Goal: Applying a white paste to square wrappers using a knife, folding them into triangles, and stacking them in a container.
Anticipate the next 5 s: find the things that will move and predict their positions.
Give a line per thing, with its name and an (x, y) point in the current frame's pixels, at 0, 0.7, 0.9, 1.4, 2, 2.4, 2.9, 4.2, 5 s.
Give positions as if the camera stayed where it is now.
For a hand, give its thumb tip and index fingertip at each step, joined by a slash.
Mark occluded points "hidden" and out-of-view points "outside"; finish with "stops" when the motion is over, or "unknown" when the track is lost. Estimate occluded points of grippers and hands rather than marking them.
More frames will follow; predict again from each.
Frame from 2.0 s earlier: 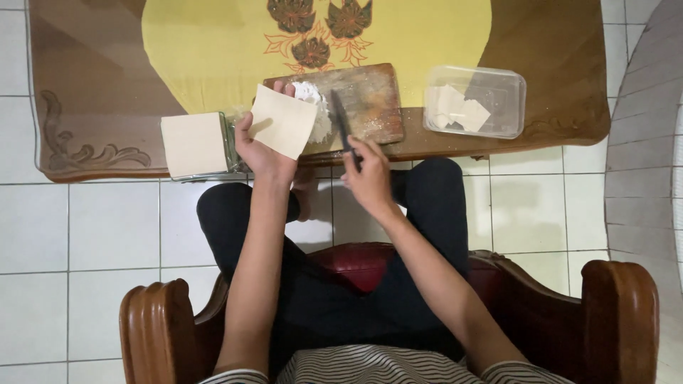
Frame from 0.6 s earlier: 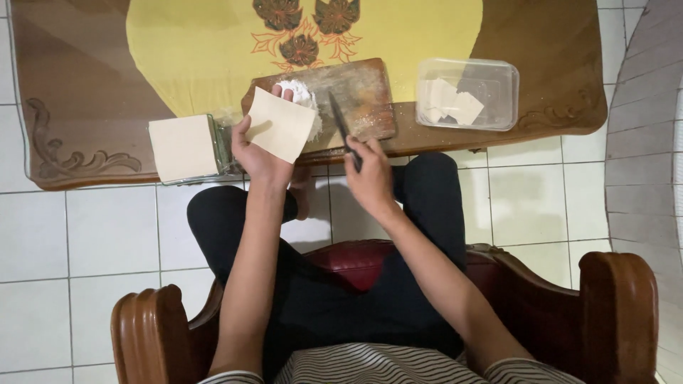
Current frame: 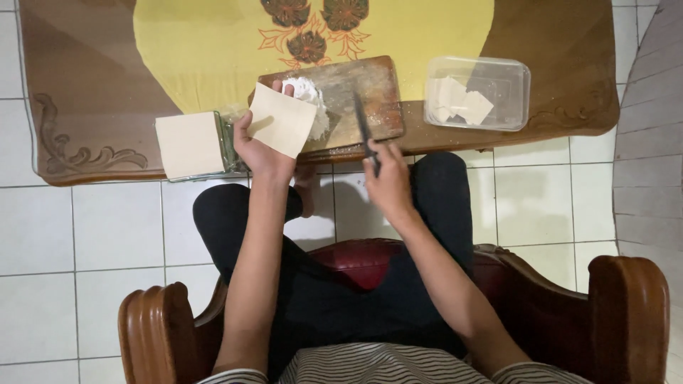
dark-handled knife: (366, 135) (370, 151) (351, 153) (375, 139) (397, 135) (384, 135) (356, 154) (342, 138) (342, 139)
right hand: (367, 160)/(367, 144) (365, 165)/(370, 147) (346, 166)/(349, 148) (373, 149)/(379, 130) (395, 141)/(396, 130) (383, 148)/(383, 129) (355, 165)/(354, 153) (339, 153)/(341, 135) (343, 153)/(344, 138)

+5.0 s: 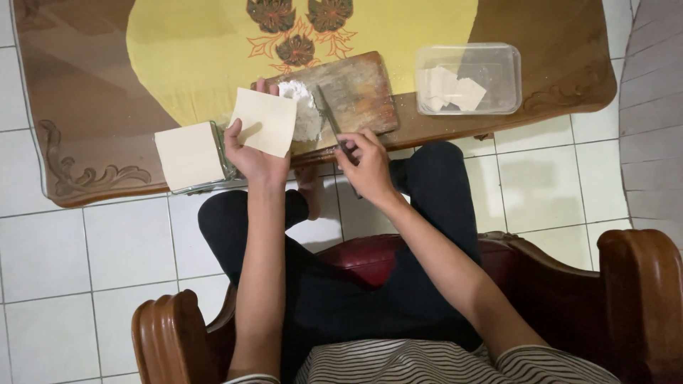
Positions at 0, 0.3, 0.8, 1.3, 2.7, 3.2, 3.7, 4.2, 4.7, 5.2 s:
dark-handled knife: (337, 138) (340, 136) (336, 135) (335, 137) (339, 153) (339, 151) (335, 153) (335, 157) (328, 158) (333, 156)
square cream dough wrapper: (264, 122) (263, 120) (263, 120) (260, 120) (260, 135) (264, 127) (266, 128) (261, 130) stops
left hand: (240, 123)/(252, 88) (242, 121)/(251, 87) (238, 122)/(251, 87) (242, 124)/(250, 86) (234, 126)/(242, 105) (237, 131)/(252, 93) (239, 134)/(252, 93) (235, 135)/(248, 95) (228, 130)/(241, 101) (232, 134)/(243, 100)
right hand: (339, 151)/(339, 136) (342, 150)/(340, 134) (340, 148)/(338, 136) (340, 150)/(339, 137) (341, 164)/(341, 159) (343, 160)/(342, 158) (339, 162)/(338, 159) (331, 174)/(330, 167) (327, 176)/(323, 169) (333, 170)/(330, 166)

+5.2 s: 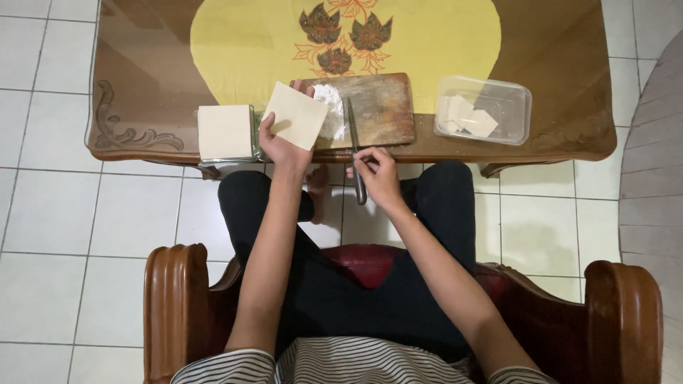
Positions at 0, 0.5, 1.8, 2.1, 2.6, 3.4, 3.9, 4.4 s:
dark-handled knife: (355, 149) (360, 146) (373, 142) (386, 137) (392, 118) (363, 116) (360, 123) (389, 113)
square cream dough wrapper: (296, 115) (294, 116) (310, 119) (321, 117) (362, 115) (378, 100) stops
left hand: (273, 110)/(287, 86) (268, 103)/(282, 87) (310, 96)/(307, 88) (326, 115)/(315, 105) (360, 111)/(347, 81) (310, 75)/(311, 63) (308, 76)/(312, 66) (339, 94)/(347, 82)
right hand: (352, 162)/(351, 158) (359, 158)/(358, 154) (371, 155)/(369, 149) (391, 143)/(391, 135) (396, 129)/(394, 117) (371, 136)/(363, 124) (369, 143)/(361, 130) (395, 131)/(386, 120)

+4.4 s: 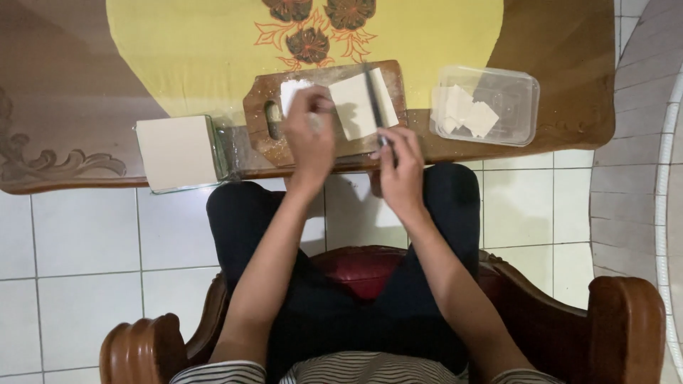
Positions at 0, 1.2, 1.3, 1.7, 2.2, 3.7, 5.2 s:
dark-handled knife: (380, 123) (406, 128) (404, 128) (387, 127) (373, 118) stops
left hand: (320, 106)/(329, 93) (373, 134)/(375, 108) (374, 134)/(375, 108) (371, 130)/(369, 108) (368, 133)/(365, 105) (367, 133)/(364, 103) (364, 129)/(365, 102)
right hand: (388, 144)/(377, 130) (408, 153)/(406, 131) (407, 152)/(403, 132) (387, 143)/(386, 122) (376, 145)/(375, 123) (377, 142)/(374, 120) (377, 140)/(374, 116)

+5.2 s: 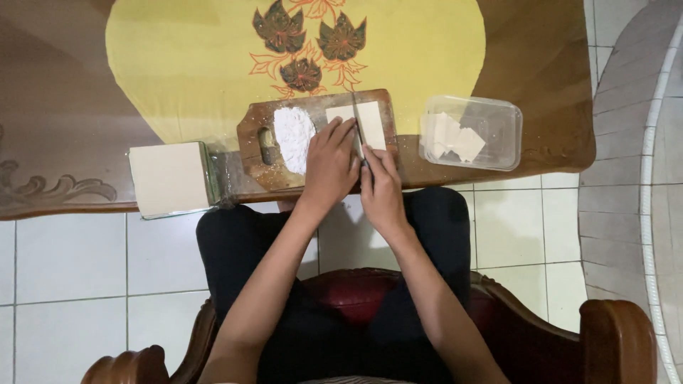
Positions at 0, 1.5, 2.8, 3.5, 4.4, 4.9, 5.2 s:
dark-handled knife: (362, 142) (362, 143) (371, 150) (362, 150) (360, 145) (361, 157) (361, 155)
right hand: (367, 165)/(364, 143) (366, 166)/(364, 146) (375, 175)/(372, 152) (365, 174)/(363, 153) (365, 170)/(361, 150) (365, 182)/(364, 160) (365, 178)/(363, 156)

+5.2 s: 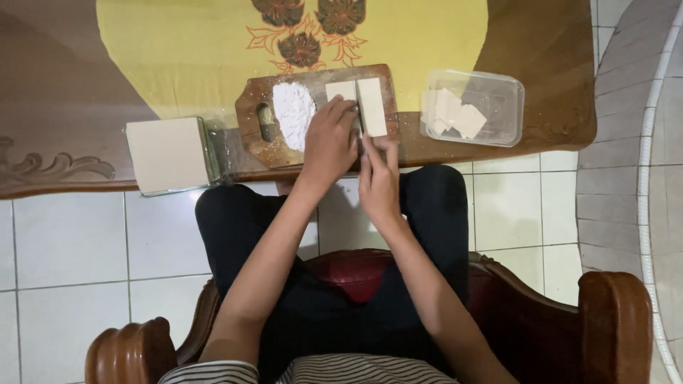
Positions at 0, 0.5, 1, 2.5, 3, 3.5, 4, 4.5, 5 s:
dark-handled knife: (363, 130) (371, 141) (366, 149) (363, 132) (365, 142) (366, 150) (372, 179) (397, 138) (397, 139)
left hand: (354, 131)/(356, 114) (355, 134)/(356, 115) (355, 132)/(356, 115) (355, 132)/(357, 116) (356, 133)/(356, 116) (353, 134)/(355, 116) (355, 130)/(355, 113) (344, 124)/(347, 90) (344, 112)/(324, 90)
right hand: (367, 153)/(365, 132) (373, 167)/(375, 143) (369, 177)/(369, 155) (365, 160)/(364, 138) (369, 171)/(368, 148) (367, 176)/(368, 154) (377, 209)/(374, 185) (398, 165)/(398, 143) (402, 163)/(400, 141)

